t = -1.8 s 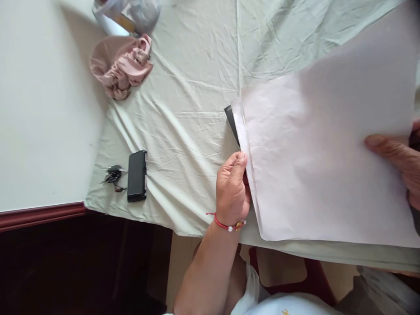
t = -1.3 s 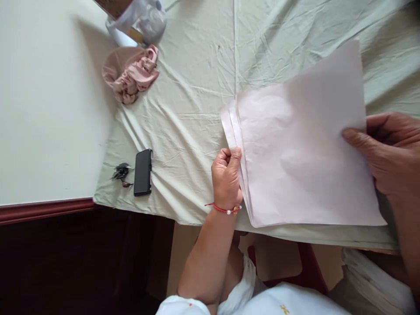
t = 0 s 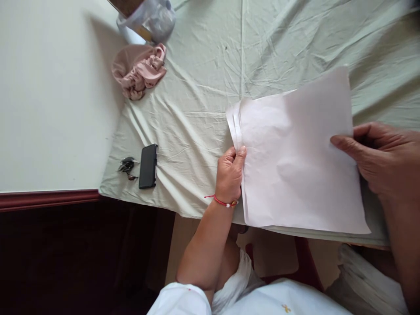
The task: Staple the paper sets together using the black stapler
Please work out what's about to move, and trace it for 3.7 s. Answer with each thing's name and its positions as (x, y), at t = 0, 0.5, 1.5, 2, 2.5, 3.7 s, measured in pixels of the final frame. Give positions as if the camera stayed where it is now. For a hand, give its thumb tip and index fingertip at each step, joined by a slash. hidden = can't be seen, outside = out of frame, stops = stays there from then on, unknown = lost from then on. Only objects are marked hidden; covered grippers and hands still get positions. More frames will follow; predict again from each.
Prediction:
left hand: (249, 144)/(252, 145) (246, 145)/(251, 146) (244, 146)/(250, 145) (243, 146)/(249, 146) (254, 146)/(251, 141) (262, 152)/(259, 152)
right hand: (332, 138)/(337, 134) (329, 137)/(339, 134) (342, 130)/(346, 126) (341, 133)/(343, 128) (335, 136)/(337, 132) (338, 135)/(341, 128)

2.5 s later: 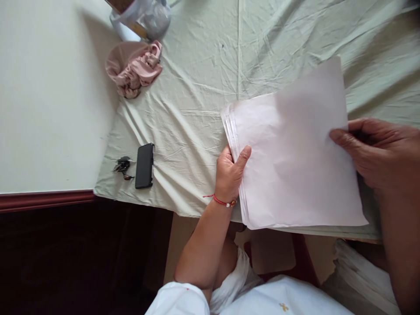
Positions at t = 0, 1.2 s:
left hand: (251, 144)/(248, 139) (259, 150)/(256, 151)

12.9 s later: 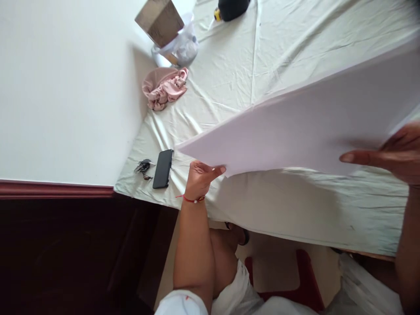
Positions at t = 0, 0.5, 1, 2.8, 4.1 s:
stack of white paper sheets: (302, 129) (298, 137) (295, 147) (301, 132) (322, 226)
left hand: (228, 170)/(217, 171) (234, 180)/(226, 162) (236, 180)/(229, 174) (238, 175)/(233, 174) (258, 198)/(253, 206)

